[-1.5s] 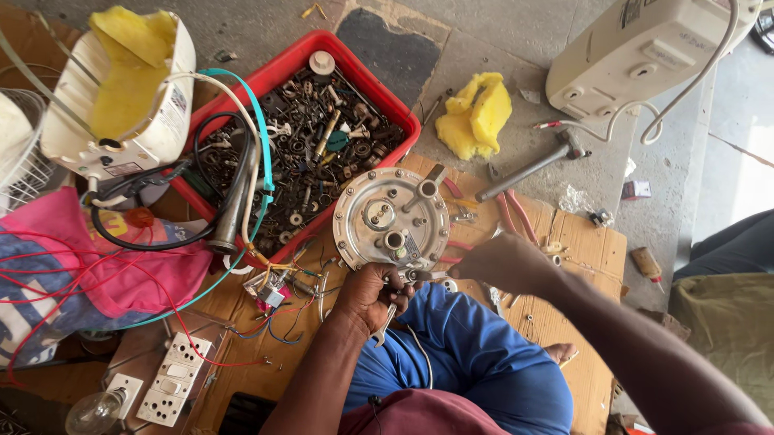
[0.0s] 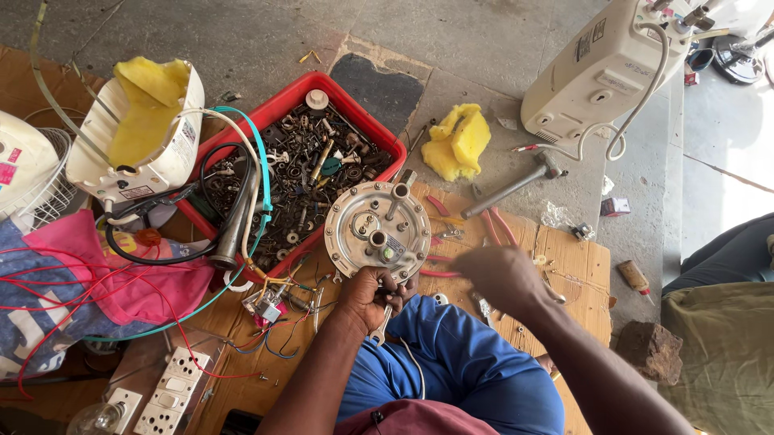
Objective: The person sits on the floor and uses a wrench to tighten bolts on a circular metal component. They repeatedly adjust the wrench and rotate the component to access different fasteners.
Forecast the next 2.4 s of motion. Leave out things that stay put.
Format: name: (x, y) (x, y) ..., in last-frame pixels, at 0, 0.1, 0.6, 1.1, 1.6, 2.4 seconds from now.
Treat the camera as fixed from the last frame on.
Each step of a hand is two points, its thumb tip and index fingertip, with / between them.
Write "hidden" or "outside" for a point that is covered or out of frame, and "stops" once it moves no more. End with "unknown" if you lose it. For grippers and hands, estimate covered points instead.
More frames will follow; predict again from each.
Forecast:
silver socket wrench: hidden hidden (437, 279) (435, 230) (423, 237) (429, 271)
right hand: (470, 270)/(458, 266) (471, 267)/(462, 261) (465, 281)/(464, 285) (426, 271)/(437, 243) (422, 267)/(432, 242) (454, 271)/(447, 268)

